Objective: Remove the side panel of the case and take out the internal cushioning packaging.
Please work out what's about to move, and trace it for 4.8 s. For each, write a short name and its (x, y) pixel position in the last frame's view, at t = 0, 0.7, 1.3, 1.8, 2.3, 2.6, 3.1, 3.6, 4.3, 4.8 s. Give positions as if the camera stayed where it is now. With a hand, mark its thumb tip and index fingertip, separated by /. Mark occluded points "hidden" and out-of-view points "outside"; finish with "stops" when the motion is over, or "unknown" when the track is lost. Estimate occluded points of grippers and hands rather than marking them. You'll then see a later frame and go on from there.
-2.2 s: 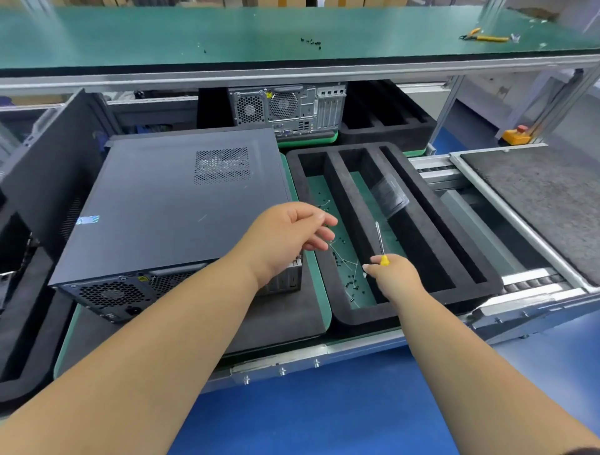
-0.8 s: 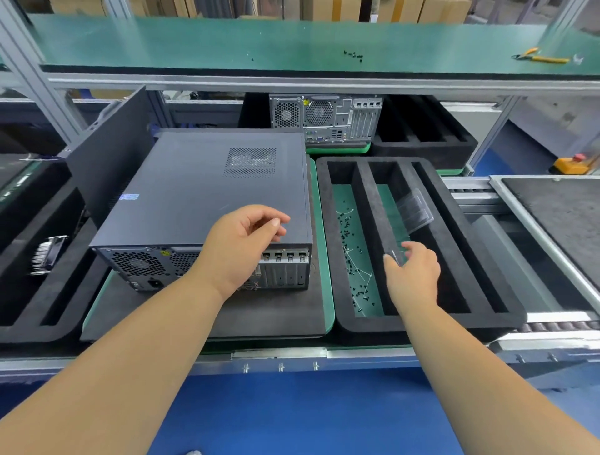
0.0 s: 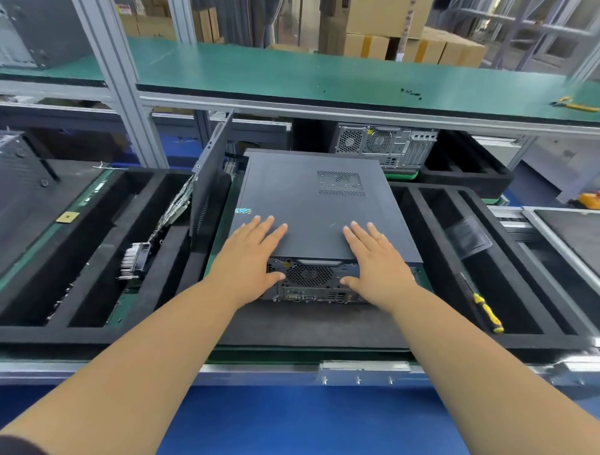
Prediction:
dark gray case side panel: (319, 206) (317, 206) (320, 206) (320, 208) (316, 207) (315, 207) (317, 194) (333, 179) (511, 170) (585, 191)
left hand: (287, 271)/(284, 219) (287, 261)/(283, 220) (287, 260)/(283, 220) (286, 262)/(280, 227) (223, 244)/(229, 238) (222, 239)/(225, 242) (235, 208)/(240, 208) (248, 187)/(266, 174) (499, 174)/(500, 163) (450, 145)/(460, 156)
right hand: (339, 276)/(348, 224) (350, 266)/(353, 226) (352, 265)/(355, 227) (337, 270)/(352, 232) (341, 274)/(340, 270) (333, 266)/(339, 267) (336, 220)/(338, 223) (389, 205)/(372, 216) (546, 245)/(554, 207) outside

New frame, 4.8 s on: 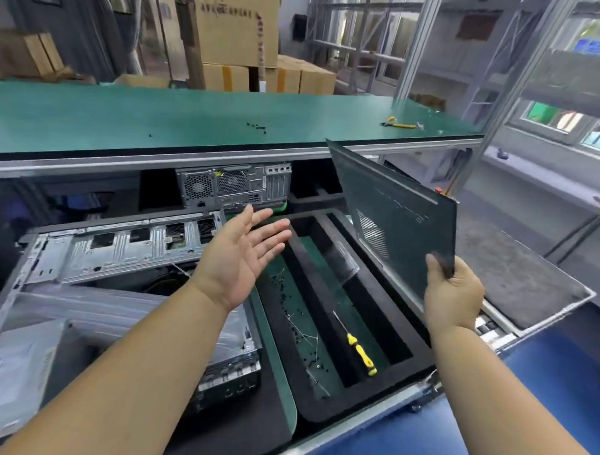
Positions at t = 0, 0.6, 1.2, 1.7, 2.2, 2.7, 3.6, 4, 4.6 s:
dark gray case side panel: (398, 225) (385, 233) (391, 236) (367, 217) (341, 218) stops
clear air-column cushioning: (122, 314) (122, 314) (122, 314) (122, 314) (122, 314) (144, 325) (157, 318) (141, 311) (108, 281)
left hand: (251, 207)/(274, 211) (241, 221)/(259, 221) (229, 237)/(246, 232) (220, 239)/(235, 231) (157, 254)/(170, 243) (102, 301)/(107, 279) (148, 365)/(142, 276) (131, 346)/(108, 264) (92, 301)/(122, 329)
right hand: (431, 256)/(429, 258) (413, 256)/(408, 258) (409, 275)/(424, 288) (369, 271)/(380, 276) (318, 251)/(315, 255) (167, 335)/(186, 298) (201, 335)/(193, 298) (162, 325)/(172, 284) (149, 264)/(171, 214)

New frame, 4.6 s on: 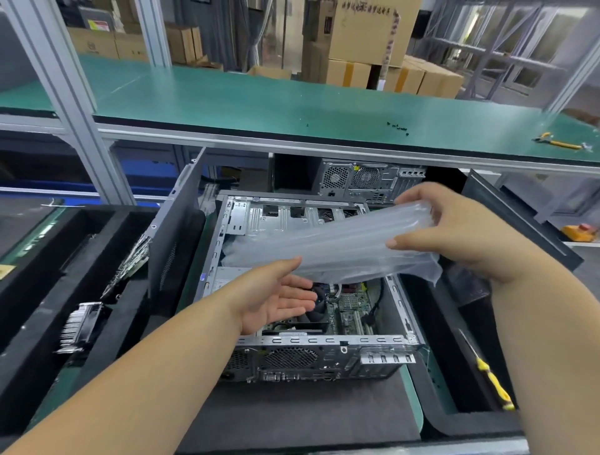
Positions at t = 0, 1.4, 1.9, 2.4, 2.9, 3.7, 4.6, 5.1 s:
left hand: (300, 261)/(308, 289) outside unknown
right hand: (391, 244)/(394, 203) outside unknown

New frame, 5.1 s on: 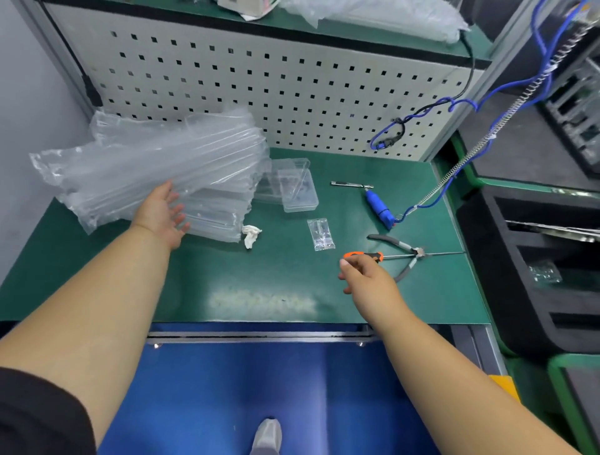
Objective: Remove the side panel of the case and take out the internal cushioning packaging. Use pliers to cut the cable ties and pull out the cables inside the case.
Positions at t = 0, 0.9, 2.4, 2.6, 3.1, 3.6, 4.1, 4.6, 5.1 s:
clear air-column cushioning: (155, 169) (242, 177) stops
left hand: (174, 180)/(186, 190) (532, 315)/(546, 335) unknown
right hand: (343, 259)/(340, 263) outside unknown

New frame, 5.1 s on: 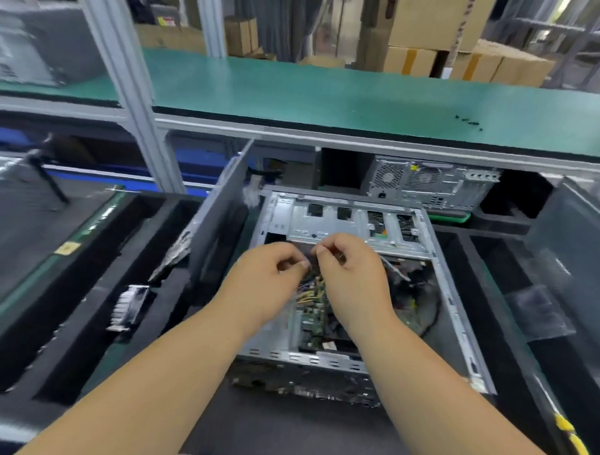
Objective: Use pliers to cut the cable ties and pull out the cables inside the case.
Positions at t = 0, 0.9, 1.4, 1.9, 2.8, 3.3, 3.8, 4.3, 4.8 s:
left hand: (305, 264)/(313, 267) outside outside outside outside outside outside outside outside
right hand: (320, 248)/(316, 255) outside outside outside outside outside outside outside outside

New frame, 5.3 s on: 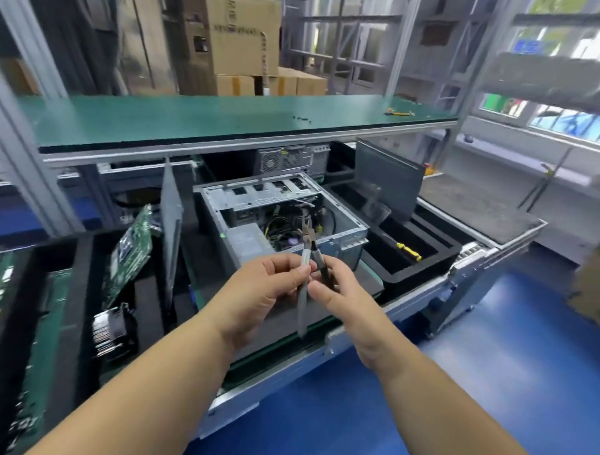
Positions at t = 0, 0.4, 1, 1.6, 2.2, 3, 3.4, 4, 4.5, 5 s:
gray-handled cutting pliers: (309, 255) (312, 219) (314, 201) (312, 212) (314, 212) (315, 213) (316, 213) (316, 211) (316, 210) (333, 185)
left hand: (312, 268)/(323, 271) (311, 216)/(316, 225) (293, 189)/(297, 189) (302, 200)/(306, 195) (305, 200)/(306, 200) (305, 200)/(307, 202) (305, 200)/(307, 202) (304, 198)/(305, 202) (303, 199)/(304, 203) (290, 184)/(293, 187)
right hand: (305, 288)/(307, 257) (309, 236)/(298, 227) (318, 190)/(299, 209) (316, 200)/(300, 220) (317, 200)/(306, 218) (318, 206)/(308, 216) (319, 208)/(310, 216) (318, 206)/(308, 215) (320, 205)/(311, 213) (334, 184)/(322, 190)

